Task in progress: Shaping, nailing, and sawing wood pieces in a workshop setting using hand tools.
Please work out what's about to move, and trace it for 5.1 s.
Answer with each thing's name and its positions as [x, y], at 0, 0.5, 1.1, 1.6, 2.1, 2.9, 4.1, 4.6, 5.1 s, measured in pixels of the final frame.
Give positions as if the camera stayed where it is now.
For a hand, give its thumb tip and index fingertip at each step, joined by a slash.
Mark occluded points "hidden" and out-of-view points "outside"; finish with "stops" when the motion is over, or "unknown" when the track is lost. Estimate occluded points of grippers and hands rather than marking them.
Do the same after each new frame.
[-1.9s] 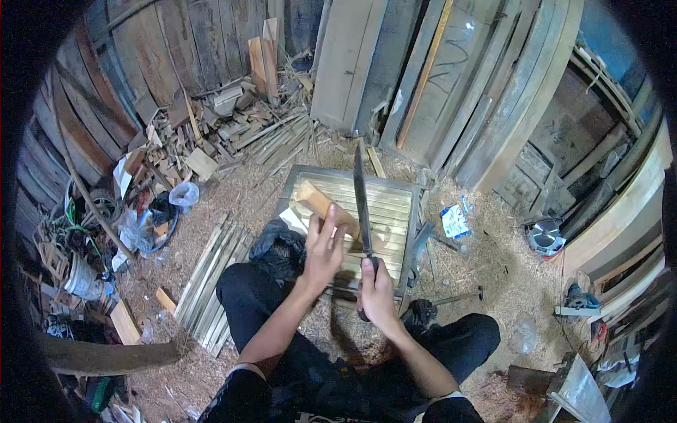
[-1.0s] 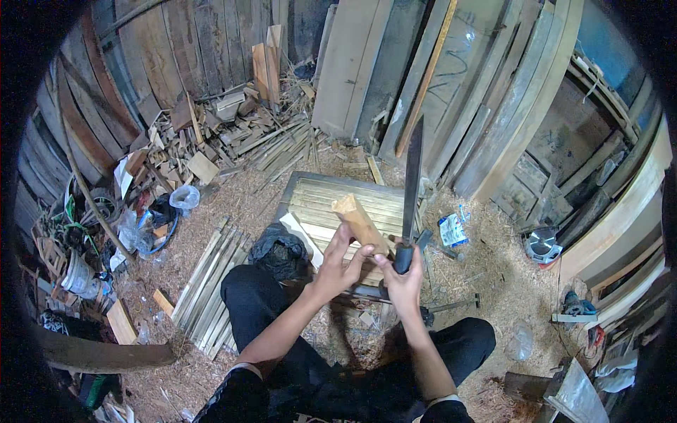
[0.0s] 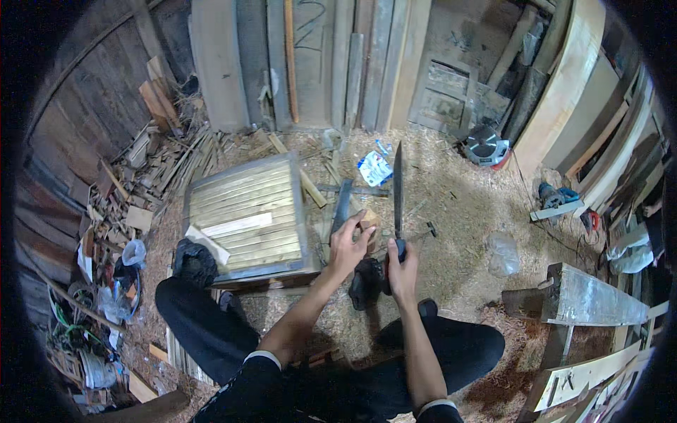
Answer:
machete with black handle: [399, 211] [382, 216] [374, 217] [374, 215] [373, 215] [366, 212] [358, 205] [374, 212] [371, 215]
short light-brown wood block: [367, 224] [365, 217] [364, 217] [366, 218] [365, 216] [362, 211] stops
hammer with wooden handle: [419, 236] [419, 236] [419, 236] [419, 236] [419, 236] [419, 236] [415, 238] [419, 244] [444, 187]
left hand: [372, 226]/[364, 209] [366, 217]/[364, 208] [359, 221]/[364, 209] [358, 224]/[365, 210] [362, 217]/[366, 204] [365, 259]/[361, 237] [353, 247]/[345, 228] [370, 254]/[359, 237] [365, 244]/[360, 224]
right hand: [392, 240]/[393, 248] [387, 249]/[384, 253] [376, 248]/[383, 249] [373, 247]/[380, 249] [371, 247]/[379, 248] [370, 234]/[369, 238] [388, 243]/[394, 244] [397, 252]/[411, 251] [427, 218]/[425, 219]

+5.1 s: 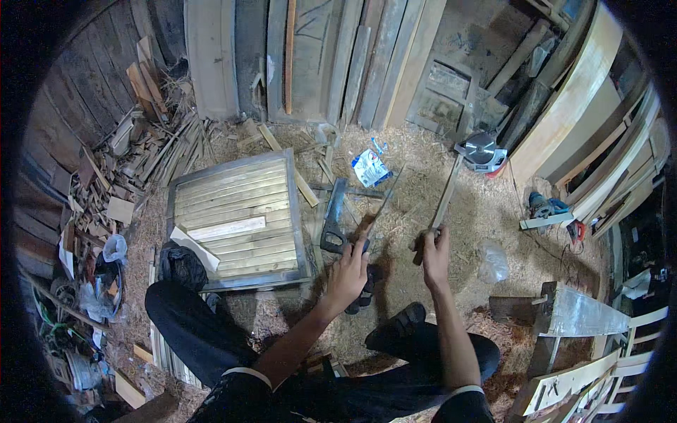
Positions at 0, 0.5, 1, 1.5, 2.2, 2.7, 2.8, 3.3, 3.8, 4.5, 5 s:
machete with black handle: [373, 224] [367, 227] [370, 221] [373, 224] [369, 221] [369, 223] [368, 221] [359, 209] [365, 225] [375, 224] [370, 221]
hammer with wooden handle: [446, 198] [403, 211] [396, 201] [393, 202] [387, 195] [385, 192] [389, 168] [385, 165] [385, 149] [391, 187] [388, 189]
left hand: [366, 255]/[361, 233] [361, 256]/[355, 235] [359, 258]/[354, 234] [364, 260]/[358, 237] [361, 260]/[354, 237] [364, 261]/[357, 239] [361, 261]/[353, 240] [352, 256]/[344, 236] [361, 256]/[352, 238] [369, 257]/[361, 237] [363, 254]/[356, 231]
right hand: [429, 230]/[427, 231] [422, 245]/[426, 241] [409, 225]/[418, 224] [406, 225]/[415, 224] [400, 219]/[409, 219] [397, 216]/[407, 217] [402, 200]/[410, 204] [396, 195]/[404, 199] [395, 191]/[403, 199] [400, 216]/[409, 218] [396, 215]/[405, 216]

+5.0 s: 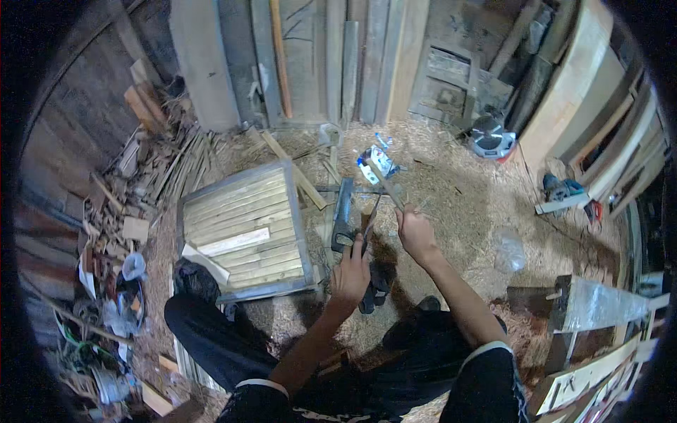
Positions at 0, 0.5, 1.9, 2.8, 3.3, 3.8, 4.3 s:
hammer with wooden handle: [387, 187] [385, 192] [386, 196] [406, 139] [399, 165] [409, 189] [398, 204]
right hand: [397, 213]/[408, 213] [396, 216]/[407, 217] [401, 215]/[410, 216] [411, 181]/[419, 185] [402, 192]/[410, 197] [408, 205]/[417, 197] [403, 213]/[412, 214]

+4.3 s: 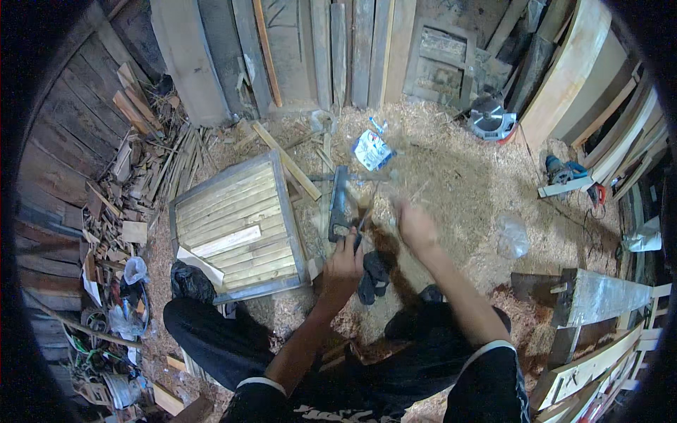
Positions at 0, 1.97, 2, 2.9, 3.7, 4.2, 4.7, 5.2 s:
machete with black handle: [365, 217] [378, 218] [371, 218] [365, 207] [360, 213] [358, 210] [357, 214] [361, 231]
hammer with wooden handle: [395, 196] [392, 195] [385, 195] [396, 166] [378, 189] [389, 185] [395, 217] [398, 239]
right hand: [400, 205]/[409, 205] [400, 208]/[410, 206] [398, 215]/[407, 212] [397, 206]/[404, 199] [391, 209]/[399, 203] [399, 213]/[409, 210] [404, 227]/[414, 224] [354, 204]/[360, 183]

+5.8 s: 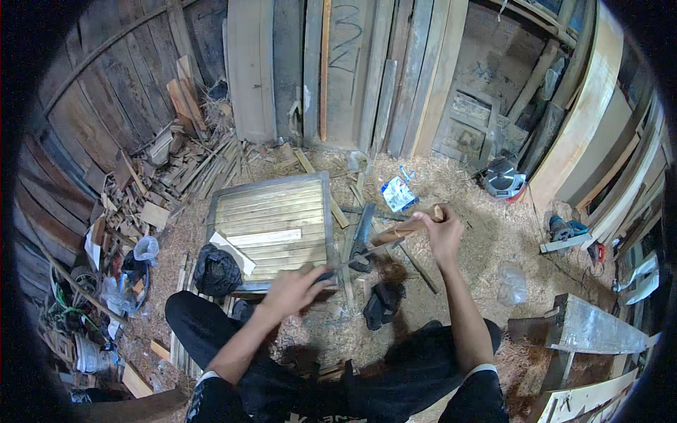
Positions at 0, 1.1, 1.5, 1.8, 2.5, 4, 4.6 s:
machete with black handle: [354, 264] [300, 230] [300, 230] [300, 230] [300, 230] [300, 230] [310, 222]
short light-brown wood block: [407, 226] [340, 248] [304, 260] [306, 262] [309, 237] [388, 244] [375, 253]
left hand: [326, 283]/[328, 266] [348, 285]/[343, 256] [327, 277]/[324, 253] [323, 277]/[319, 252] [329, 267]/[322, 245] [358, 258]/[351, 229] [305, 252]/[297, 237]
right hand: [416, 212]/[435, 207] [371, 204]/[391, 209] [352, 244]/[359, 222] [337, 267]/[336, 255] [353, 234]/[398, 198] [384, 258]/[393, 234] [382, 260]/[389, 244]

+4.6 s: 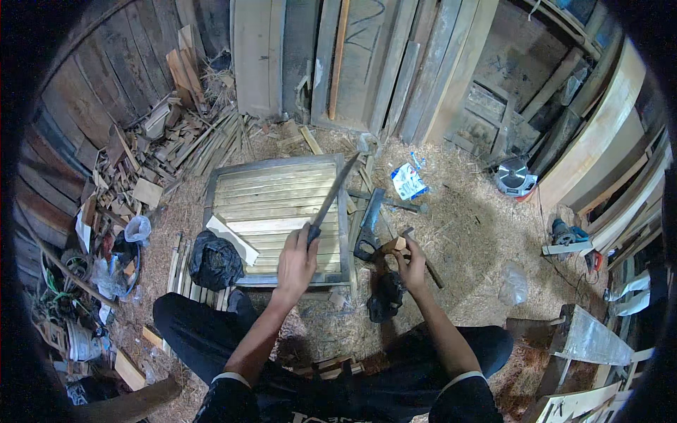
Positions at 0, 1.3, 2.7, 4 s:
machete with black handle: [325, 208] [397, 221] [402, 228] [408, 214]
hammer with wooden handle: [427, 263] [427, 263] [427, 263] [417, 254]
left hand: [316, 241]/[307, 223] [383, 261]/[373, 247] [386, 264]/[379, 244] [388, 255]/[383, 233]
right hand: [394, 252]/[403, 235] [392, 240]/[399, 228] [393, 236]/[399, 224] [411, 266]/[420, 257]

